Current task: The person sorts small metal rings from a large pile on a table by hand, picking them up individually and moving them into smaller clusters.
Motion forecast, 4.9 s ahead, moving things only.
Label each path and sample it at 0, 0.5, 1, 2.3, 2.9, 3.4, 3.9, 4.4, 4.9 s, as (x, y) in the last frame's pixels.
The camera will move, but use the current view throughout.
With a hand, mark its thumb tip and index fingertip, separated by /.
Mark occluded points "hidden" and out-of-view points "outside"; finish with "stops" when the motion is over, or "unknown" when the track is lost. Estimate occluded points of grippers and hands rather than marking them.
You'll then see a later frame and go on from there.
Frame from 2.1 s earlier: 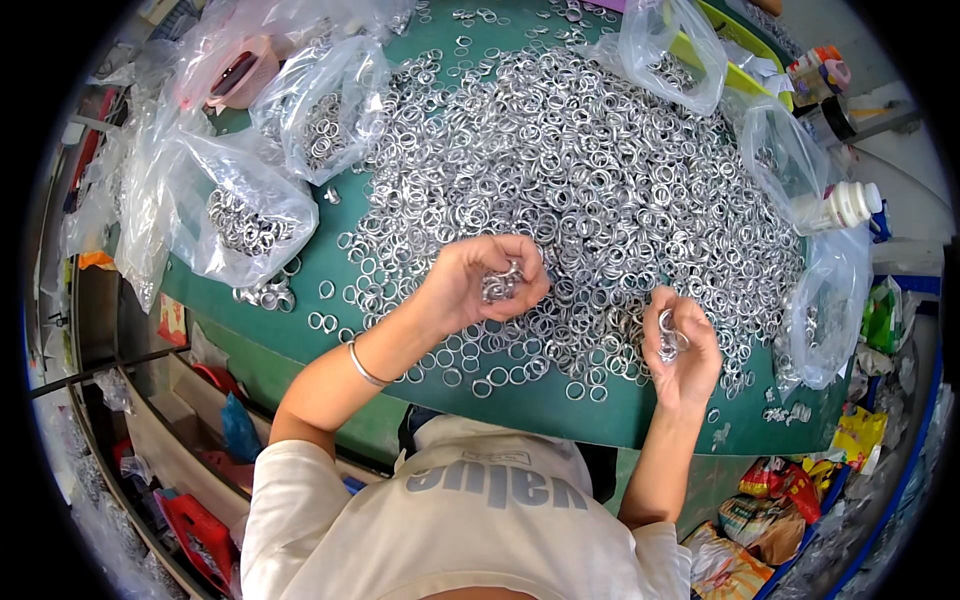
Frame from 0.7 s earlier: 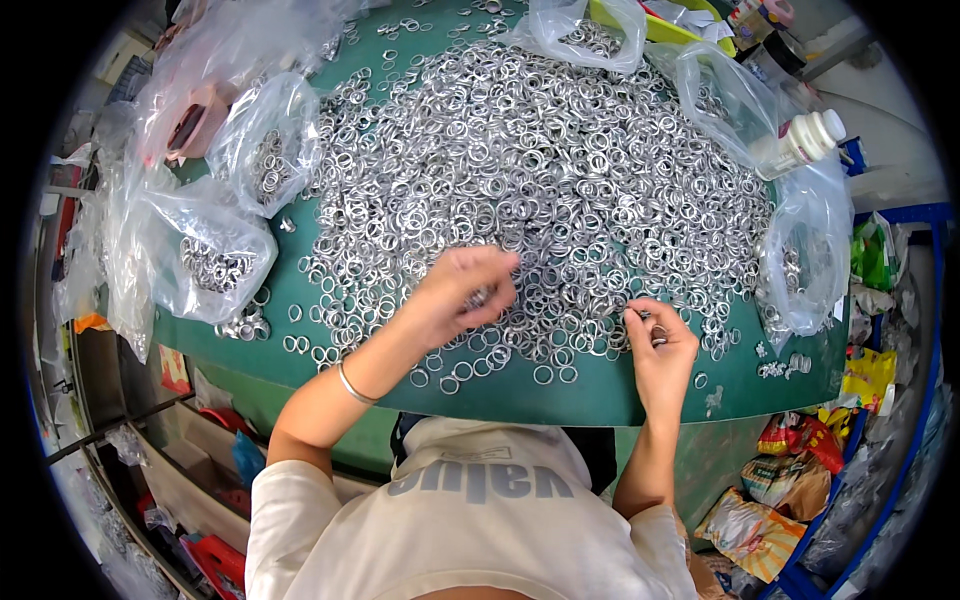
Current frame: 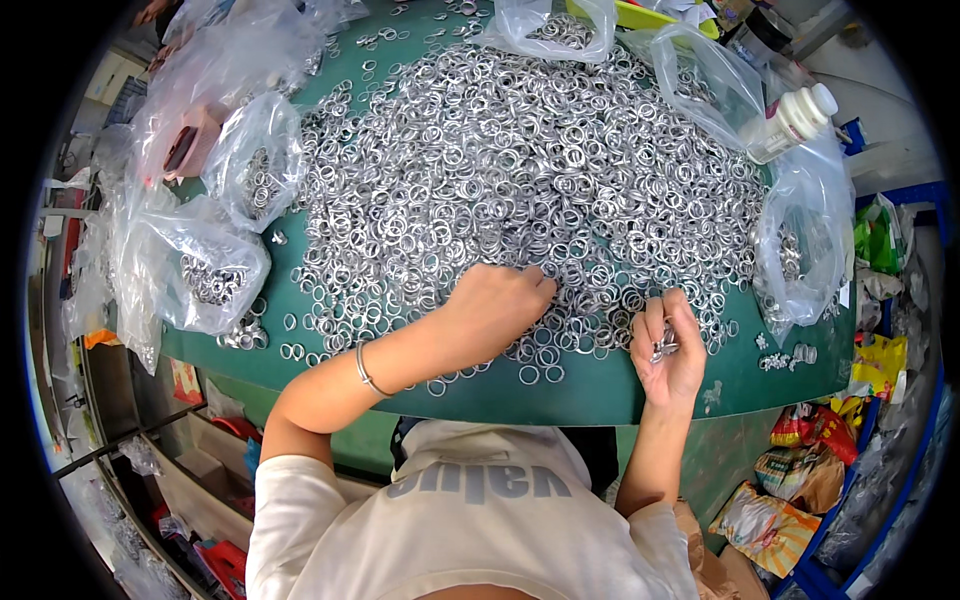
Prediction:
handful of silver metal rings: (478, 332) (492, 356) (498, 380) hidden hidden hidden hidden hidden hidden
handful of silver metal rings: (663, 345) (621, 351) (501, 379) hidden hidden hidden hidden hidden hidden
handful of silver metal rings: hidden hidden hidden hidden hidden hidden (687, 390) (703, 393) (719, 394)
left hand: (512, 309)/(541, 289) (513, 314)/(512, 343) (495, 316)/(511, 329) (542, 339)/(557, 316) (548, 317)/(550, 312) (554, 28)/(558, 30) (588, 357)/(607, 333) (597, 366)/(624, 349) (631, 386)/(654, 367)
right hand: (674, 304)/(671, 313) (635, 315)/(624, 353) (473, 363)/(480, 361) (598, 341)/(607, 331) (583, 353)/(589, 342) (647, 340)/(644, 338) (703, 376)/(689, 401) (695, 372)/(699, 369) (675, 385)/(691, 377)

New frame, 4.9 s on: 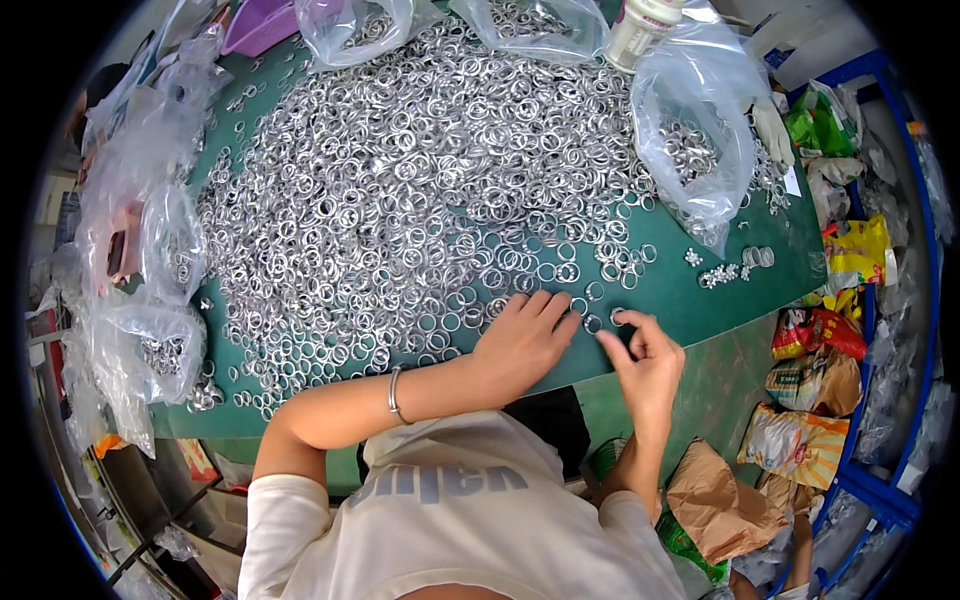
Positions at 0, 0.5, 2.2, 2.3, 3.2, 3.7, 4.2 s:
handful of silver metal rings: (652, 332) (672, 329) (665, 292) (665, 292) hidden hidden (659, 258)
handful of silver metal rings: hidden (576, 308) (574, 262) (574, 261) (529, 283) hidden hidden
left hand: (554, 348)/(572, 322) (584, 314)/(590, 299) (601, 269)/(600, 270) (592, 263)/(591, 270) (550, 249)/(569, 270) (576, 249)/(575, 215) (573, 255)/(578, 226)
right hand: (604, 334)/(619, 320) (695, 311)/(675, 310) (639, 271)/(646, 263) (638, 269)/(645, 261) (617, 245)/(621, 233) (639, 225)/(635, 222) (670, 216)/(655, 216)

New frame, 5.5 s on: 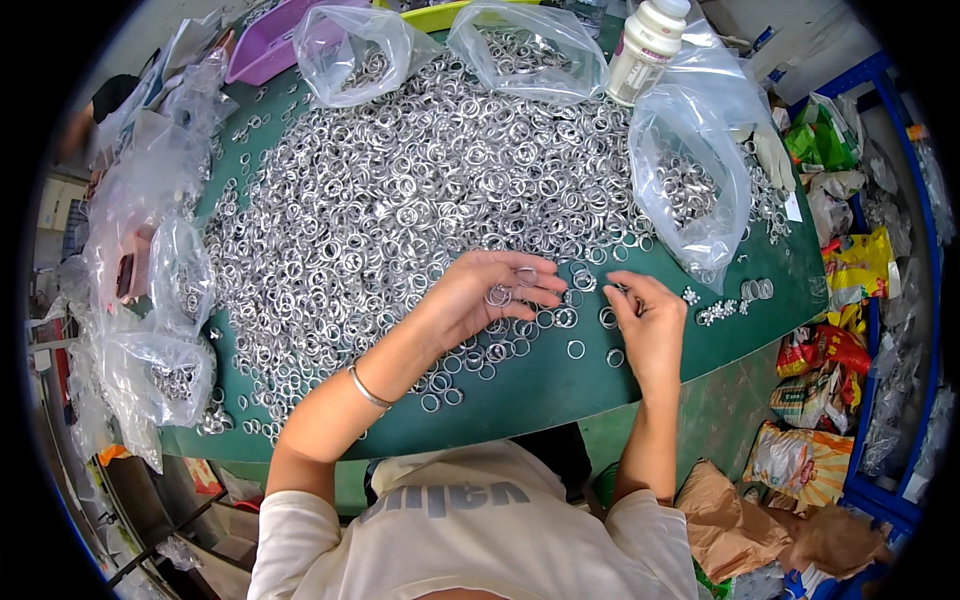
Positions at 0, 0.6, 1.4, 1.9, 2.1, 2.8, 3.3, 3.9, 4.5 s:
handful of silver metal rings: (634, 303) (632, 304) (636, 318) (635, 313) (649, 320) (628, 330) (615, 337) (625, 340) hidden
handful of silver metal rings: (501, 294) (500, 293) (499, 292) (493, 297) (491, 298) (491, 306) (492, 312) hidden hidden
left hand: (523, 277)/(551, 263) (568, 311)/(569, 296) (521, 267)/(519, 288) (510, 271)/(524, 300) (500, 245)/(522, 283) (562, 335)/(563, 308) (501, 269)/(519, 289) (490, 332)/(486, 319) (470, 353)/(469, 325)
right hand: (610, 289)/(615, 277) (614, 288)/(618, 289) (601, 305)/(607, 292) (607, 294)/(607, 297) (660, 277)/(655, 297) (616, 288)/(599, 285) (580, 322)/(586, 303) (631, 293)/(621, 309) (503, 340)/(503, 320)

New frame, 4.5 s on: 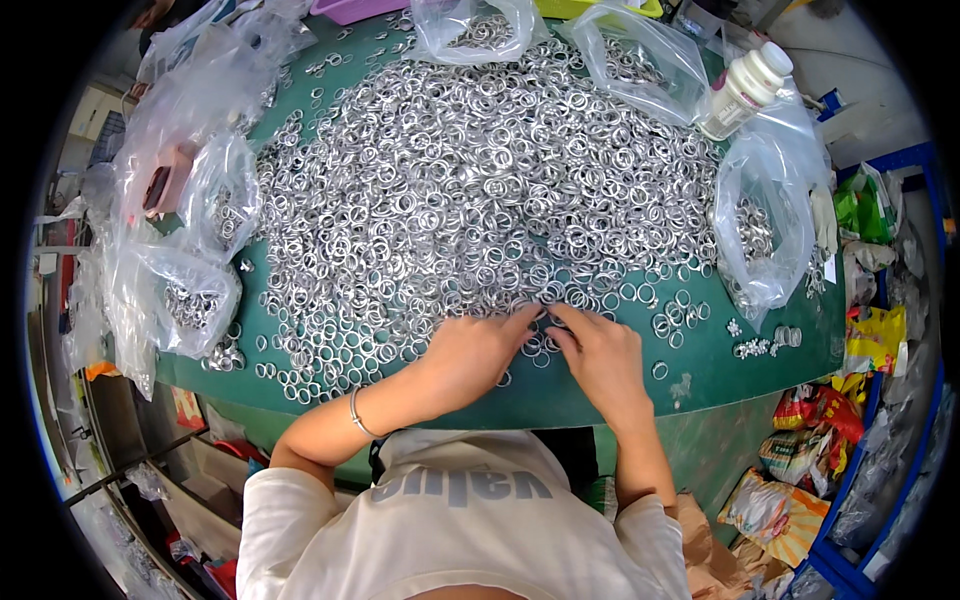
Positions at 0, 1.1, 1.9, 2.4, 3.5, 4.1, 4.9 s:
handful of silver metal rings: hidden (633, 316) (576, 314) (646, 323) (606, 319) (591, 307) (612, 314)
left hand: (525, 339)/(529, 311) (514, 297)/(525, 286) (527, 278)/(546, 269) (526, 288)/(531, 277) (515, 294)/(520, 271) (532, 291)/(530, 285) (545, 309)/(549, 283)
right hand: (557, 332)/(561, 313) (600, 297)/(600, 286) (559, 306)/(562, 294) (642, 297)/(627, 275) (570, 301)/(571, 293) (560, 292)/(567, 285) (578, 288)/(568, 295)

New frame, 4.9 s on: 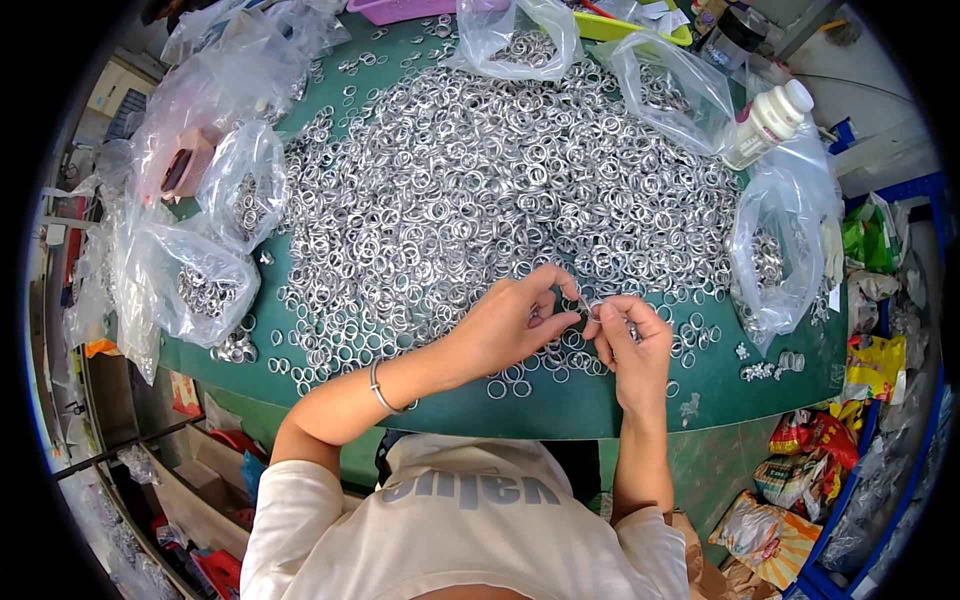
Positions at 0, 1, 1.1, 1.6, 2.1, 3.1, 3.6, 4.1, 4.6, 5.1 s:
handful of silver metal rings: (633, 331) (627, 344) (625, 345) (635, 350) (598, 362) (612, 385) (625, 338) (616, 346) (630, 368) (624, 344)
handful of silver metal rings: (535, 312) (531, 321) (530, 324) (524, 317) (516, 315) (515, 334) hidden hidden hidden hidden
small silver metal ring: hidden hidden hidden (575, 316) (571, 313) (572, 338) (529, 320) hidden hidden hidden
left hand: (570, 323)/(575, 298) (570, 322)/(572, 318) (570, 322)/(574, 317) (564, 319)/(566, 319) (558, 315)/(559, 314) (556, 331)/(557, 335) (520, 313)/(529, 321) (452, 79)/(461, 75) (472, 225)/(494, 216) (496, 305)/(506, 281)
right hand: (603, 305)/(592, 311) (598, 316)/(603, 308) (598, 317)/(602, 311) (604, 319)/(604, 312) (581, 318)/(571, 331) (582, 350)/(580, 354) (606, 317)/(606, 310) (586, 325)/(576, 322) (642, 317)/(618, 344) (537, 295)/(535, 281)

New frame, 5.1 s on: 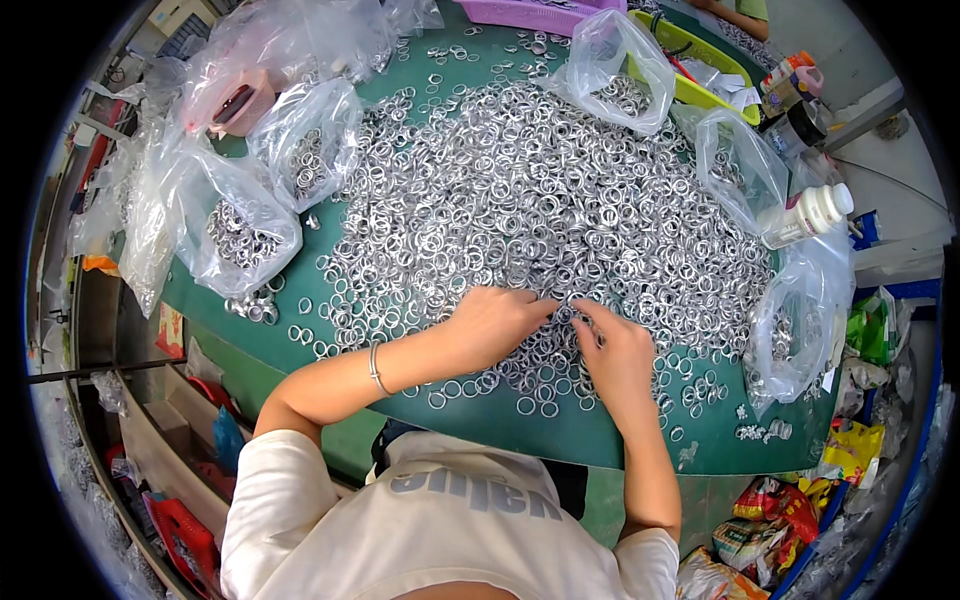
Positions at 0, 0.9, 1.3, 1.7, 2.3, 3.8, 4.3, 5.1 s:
handful of silver metal rings: (650, 386) (650, 343) (642, 321) hidden hidden hidden hidden (614, 355)
left hand: (540, 326)/(553, 305) (546, 318)/(550, 310) (549, 325)/(555, 320) (505, 305)/(496, 320) (503, 338)/(518, 346) (491, 371)/(492, 362) (500, 360)/(503, 347) (510, 342)/(517, 333)
right hand: (579, 325)/(580, 312) (647, 308)/(644, 319) (610, 300)/(607, 311) (595, 283)/(604, 272) (544, 308)/(548, 289) (548, 338)/(551, 330) (563, 332)/(566, 325) (607, 324)/(602, 323)

